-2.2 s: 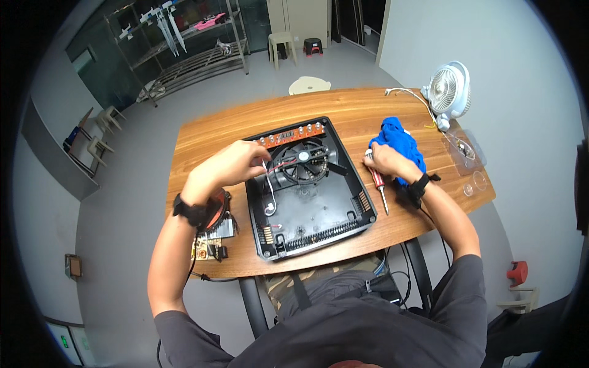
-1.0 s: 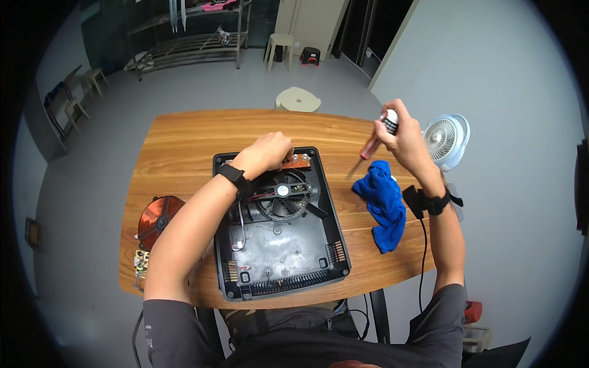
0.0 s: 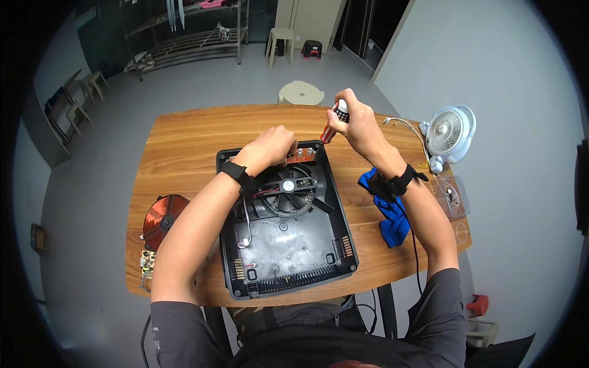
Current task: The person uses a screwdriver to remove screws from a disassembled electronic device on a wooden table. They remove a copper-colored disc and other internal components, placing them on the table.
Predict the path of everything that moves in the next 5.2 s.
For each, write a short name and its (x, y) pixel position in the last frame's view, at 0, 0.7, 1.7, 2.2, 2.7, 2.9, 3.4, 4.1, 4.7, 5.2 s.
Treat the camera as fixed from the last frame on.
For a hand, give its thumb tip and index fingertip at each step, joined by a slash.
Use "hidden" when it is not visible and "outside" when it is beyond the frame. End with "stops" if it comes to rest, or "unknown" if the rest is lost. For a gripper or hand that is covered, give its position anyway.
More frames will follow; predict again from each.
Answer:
red and white screwdriver: (330, 132) (332, 129) (325, 130) (325, 131) (327, 131) (326, 131) (324, 132) (328, 133) (332, 157) (328, 157)
left hand: (282, 163)/(290, 152) (282, 163)/(290, 152) (281, 163)/(288, 152) (279, 164)/(286, 152) (277, 162)/(284, 151) (277, 163)/(283, 150) (277, 163)/(284, 151) (278, 163)/(285, 150) (282, 174)/(293, 156) (286, 193)/(296, 177)
right hand: (328, 112)/(338, 103) (328, 111)/(340, 101) (316, 108)/(335, 106) (319, 113)/(325, 112) (316, 108)/(334, 108) (318, 106)/(334, 107) (321, 103)/(335, 107) (327, 103)/(339, 109) (327, 131)/(341, 129) (323, 130)/(338, 131)

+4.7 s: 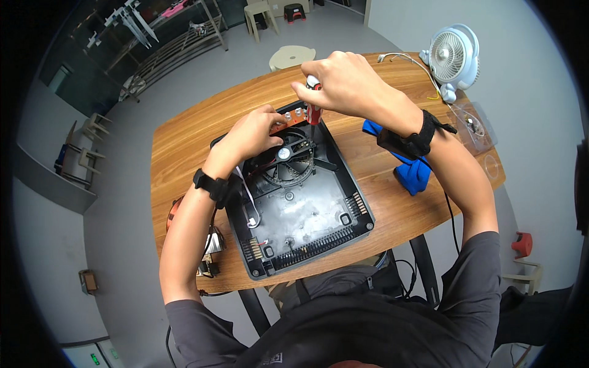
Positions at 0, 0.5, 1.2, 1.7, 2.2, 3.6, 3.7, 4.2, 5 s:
red and white screwdriver: (314, 112) (310, 114) (307, 116) (308, 117) (307, 113) (305, 115) (306, 116) (303, 112) (298, 107)
left hand: (277, 143)/(283, 122) (286, 162)/(292, 143) (283, 163)/(290, 146) (283, 162)/(289, 146) stops
right hand: (297, 87)/(316, 80) (293, 88)/(314, 83) (297, 101)/(295, 85) (293, 101)/(298, 89) (297, 104)/(293, 80) (293, 103)/(285, 89) (291, 104)/(283, 91) (291, 102)/(292, 86) (293, 103)/(287, 85)

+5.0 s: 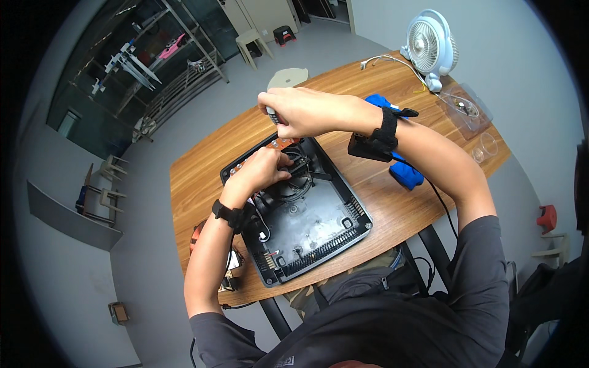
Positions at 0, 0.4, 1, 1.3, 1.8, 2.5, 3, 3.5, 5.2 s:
red and white screwdriver: (284, 129) (293, 132) (297, 130) (302, 128) (298, 128) (255, 157) (241, 167) (231, 163) (226, 166)
left hand: (287, 176)/(289, 164) (293, 164)/(294, 154) (302, 158)/(299, 151) (305, 157)/(298, 153) (289, 152)/(282, 155) (217, 202)/(218, 205) (212, 189)/(213, 190) (247, 172)/(239, 163) (247, 176)/(246, 169)
right hand: (280, 126)/(271, 112) (280, 125)/(276, 111) (288, 123)/(282, 108) (291, 120)/(285, 103) (289, 118)/(284, 102) (245, 149)/(237, 130) (231, 162)/(223, 142) (230, 169)/(222, 151) (217, 163)/(229, 148)

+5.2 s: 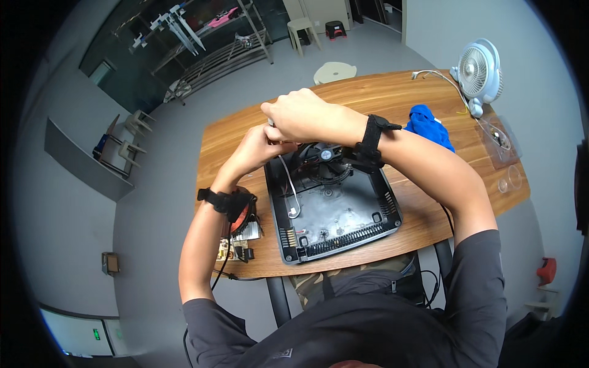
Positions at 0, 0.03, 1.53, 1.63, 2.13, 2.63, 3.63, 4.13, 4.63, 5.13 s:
right hand: (268, 129)/(281, 117) (269, 128)/(281, 117) (272, 129)/(280, 112) (272, 129)/(279, 112) (270, 126)/(274, 111) (270, 128)/(270, 107) (272, 131)/(275, 108) (269, 133)/(269, 109) stops

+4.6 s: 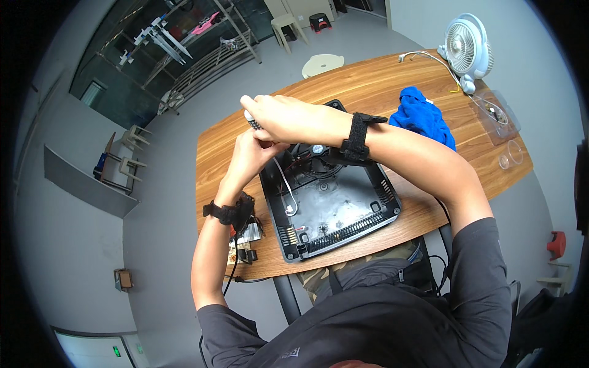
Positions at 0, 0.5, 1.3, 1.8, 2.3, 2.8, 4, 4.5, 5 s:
red and white screwdriver: (260, 133) (261, 134) (259, 131) (260, 130) (255, 125) (254, 108) (387, 130) (385, 137) (378, 144)
left hand: (285, 146)/(279, 142) (281, 145)/(278, 140) (284, 143)/(276, 140) (283, 146)/(279, 142) (279, 158)/(277, 151) (249, 161)/(246, 160) (242, 178)/(241, 179) (252, 165)/(253, 157) (298, 164)/(293, 154)
right hand: (259, 134)/(255, 111) (257, 137)/(254, 113) (261, 134)/(258, 115) (261, 133)/(259, 113) (249, 121)/(247, 100) (244, 93)/(252, 75) (370, 120)/(377, 102) (366, 128)/(374, 110) (338, 142)/(337, 131)

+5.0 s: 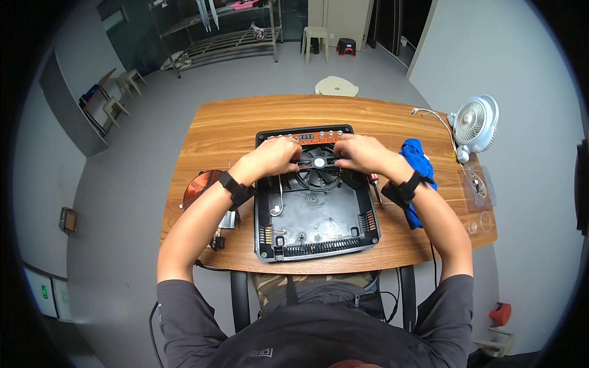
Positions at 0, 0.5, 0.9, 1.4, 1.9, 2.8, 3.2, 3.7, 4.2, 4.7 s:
black cooling fan: (318, 164) (321, 163) (327, 169) (325, 167) (346, 170) (238, 135) (223, 150) stops
left hand: (294, 170)/(293, 159) (298, 170)/(297, 158) (304, 178)/(302, 166) (300, 177)/(296, 165) (321, 182)/(316, 166) (216, 141)/(220, 131) (206, 154)/(209, 146) (208, 157)/(213, 148) (236, 138)/(239, 130) (310, 145)/(312, 133)
right hand: (339, 164)/(341, 153) (338, 168)/(338, 157) (348, 172)/(345, 160) (348, 171)/(346, 158) (372, 169)/(366, 155) (258, 140)/(262, 130) (241, 153)/(237, 144) (241, 158)/(239, 147) (312, 112)/(318, 108) (370, 156)/(383, 159)

